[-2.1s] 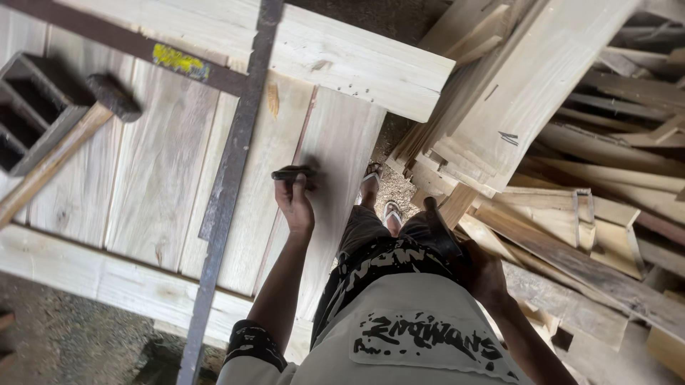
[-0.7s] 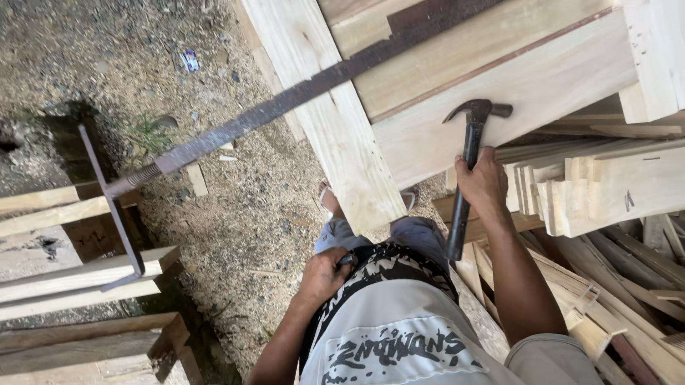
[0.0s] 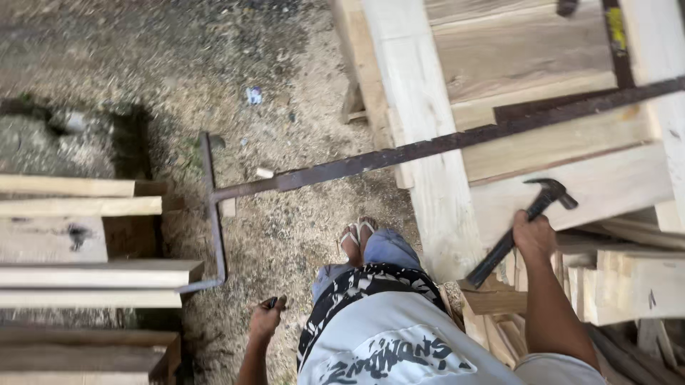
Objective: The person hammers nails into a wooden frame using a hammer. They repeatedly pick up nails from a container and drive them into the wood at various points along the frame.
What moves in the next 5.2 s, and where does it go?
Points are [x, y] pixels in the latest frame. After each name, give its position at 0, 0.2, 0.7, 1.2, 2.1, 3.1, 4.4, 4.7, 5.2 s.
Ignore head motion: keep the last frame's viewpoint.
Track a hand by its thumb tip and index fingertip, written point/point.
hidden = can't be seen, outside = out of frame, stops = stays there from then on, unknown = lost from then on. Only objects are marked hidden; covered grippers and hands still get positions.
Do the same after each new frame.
black claw hammer: [524, 221] [528, 219] [435, 155] [309, 191] [314, 71] outside outside outside outside
dark metal nail punch: [269, 304] [247, 285] [173, 216] [166, 169] [200, 59] outside outside stops
left hand: [285, 287]/[284, 299] [250, 270]/[253, 290] [168, 203]/[172, 211] [169, 158]/[166, 163] [204, 37]/[196, 41] outside outside outside outside
right hand: [523, 211]/[530, 224] [523, 198]/[529, 223] [427, 140]/[435, 145] [296, 185]/[299, 193] [306, 57]/[309, 69] outside outside outside outside

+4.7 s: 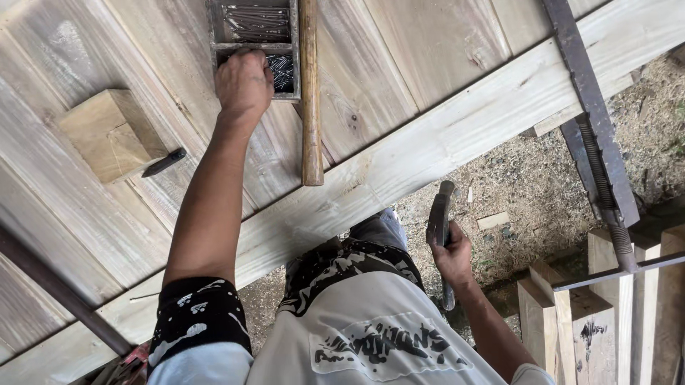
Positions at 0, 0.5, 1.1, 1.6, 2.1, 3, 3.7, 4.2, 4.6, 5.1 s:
black claw hammer: [443, 237] [434, 251] [398, 259] [359, 270] [360, 262] [317, 270] [351, 259] [359, 267] [337, 267] [329, 266]
small bunch of steel nails: hidden [265, 49] [314, 240] [336, 279] [329, 275] [297, 278] [232, 272] [270, 244] stops
left hand: [266, 69]/[263, 70] [269, 49]/[263, 47] [315, 237]/[315, 240] [338, 284]/[338, 287] [330, 276]/[334, 279] [299, 282]/[303, 274] [234, 271]/[235, 268] [268, 247]/[272, 242] [268, 249]/[271, 244] [274, 248]/[281, 241]
right hand: [430, 238]/[433, 233] [421, 242]/[426, 252] [377, 257]/[378, 253] [338, 280]/[342, 275] [344, 272]/[352, 277] [311, 281]/[314, 280] [344, 261]/[351, 259] [345, 269]/[351, 255] [328, 277]/[330, 254] [319, 271]/[322, 251]

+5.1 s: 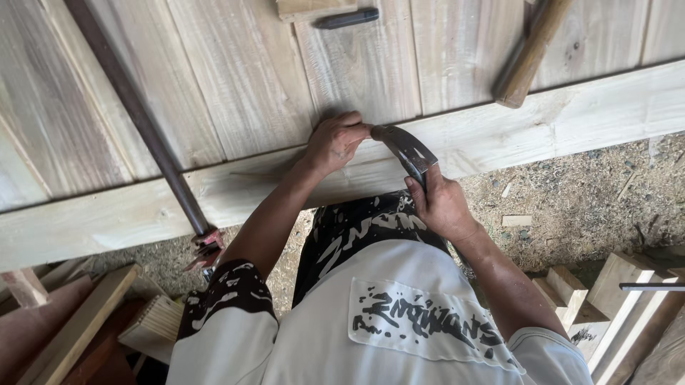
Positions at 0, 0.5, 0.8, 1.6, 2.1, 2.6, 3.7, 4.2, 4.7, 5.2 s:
black claw hammer: [424, 180] [420, 173] [419, 183] [427, 197] [415, 188] [424, 190] [378, 183] [389, 168] [366, 148] [341, 148]
small bunch of steel nails: [364, 130] [365, 127] [365, 132] [314, 120] [318, 118] [313, 109] [313, 120] [365, 167] [341, 156] [319, 169]
left hand: [361, 133]/[378, 129] [358, 130]/[373, 127] [362, 135]/[373, 131] [311, 120]/[314, 116] [313, 115]/[319, 109] [306, 110]/[316, 102] [317, 117]/[328, 97] [358, 162]/[372, 142] [337, 156]/[343, 132] [325, 170]/[320, 168]
right hand: [410, 179]/[424, 161] [409, 170]/[417, 159] [408, 183]/[417, 167] [417, 202]/[426, 185] [404, 182]/[413, 180] [405, 192]/[414, 186] [363, 187]/[377, 179] [367, 179]/[379, 166] [350, 160]/[357, 149] [329, 166]/[336, 152]

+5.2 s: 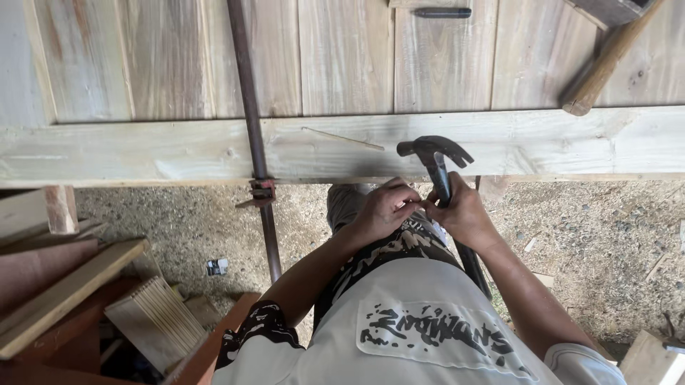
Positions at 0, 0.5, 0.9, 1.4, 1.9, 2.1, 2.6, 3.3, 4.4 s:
black claw hammer: [444, 192] [465, 177] [454, 177] [427, 160] [433, 158] [435, 166] [460, 177] [455, 160] [426, 156]
small bunch of steel nails: [415, 203] [383, 116] [396, 115] [398, 111] [402, 112] [404, 115] [360, 82] [364, 98] [364, 102]
left hand: [420, 206]/[417, 202] [383, 118]/[386, 116] [393, 114]/[402, 111] [394, 112]/[405, 110] [399, 107]/[409, 105] [398, 111]/[407, 110] [363, 83]/[369, 78] [365, 96]/[369, 92] [370, 98]/[374, 94]
right hand: [425, 204]/[437, 194] [441, 174]/[454, 178] [438, 172]/[446, 177] [417, 160]/[426, 158] [425, 160]/[433, 155] [426, 161]/[427, 159] [443, 176]/[449, 168] [443, 166]/[446, 166] [420, 162]/[430, 158]

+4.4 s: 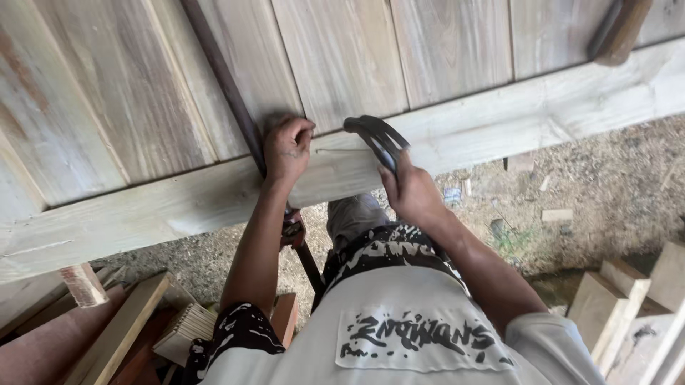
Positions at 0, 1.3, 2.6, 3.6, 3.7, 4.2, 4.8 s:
black claw hammer: [392, 158] [333, 108] outside outside outside outside outside
small bunch of steel nails: [306, 133] [298, 107] outside outside outside outside outside
left hand: [310, 125]/[311, 121] [292, 105]/[302, 81] outside outside outside outside outside
right hand: [388, 169]/[397, 157] [315, 123]/[316, 106] outside outside outside outside outside

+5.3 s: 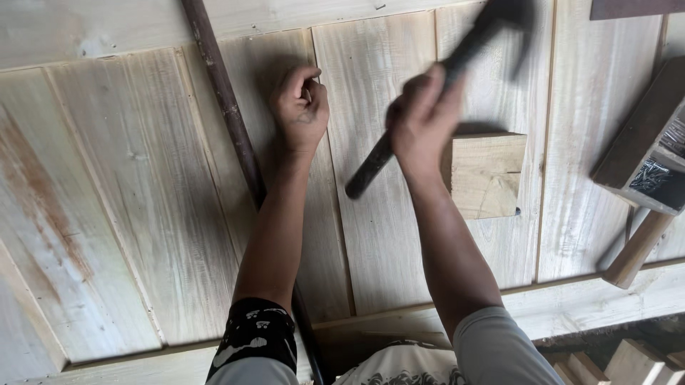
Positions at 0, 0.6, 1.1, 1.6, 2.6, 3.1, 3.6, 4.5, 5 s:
black claw hammer: [441, 83] [436, 63] [382, 75] [389, 88] [516, 207] [520, 190] [512, 168] [561, 56] [596, 43]
small bunch of steel nails: [314, 81] [303, 83] [301, 66] [301, 79] outside outside outside outside outside
left hand: [308, 90]/[315, 79] [303, 87]/[307, 78] [294, 80]/[300, 68] [297, 81]/[307, 69] outside outside outside outside outside
right hand: [415, 64]/[408, 71] [429, 40]/[424, 49] [373, 34]/[372, 50] [377, 58]/[382, 74] [523, 187]/[507, 190] [521, 171]/[512, 171] [518, 145]/[505, 148] [578, 30]/[548, 49] [616, 18]/[582, 35]

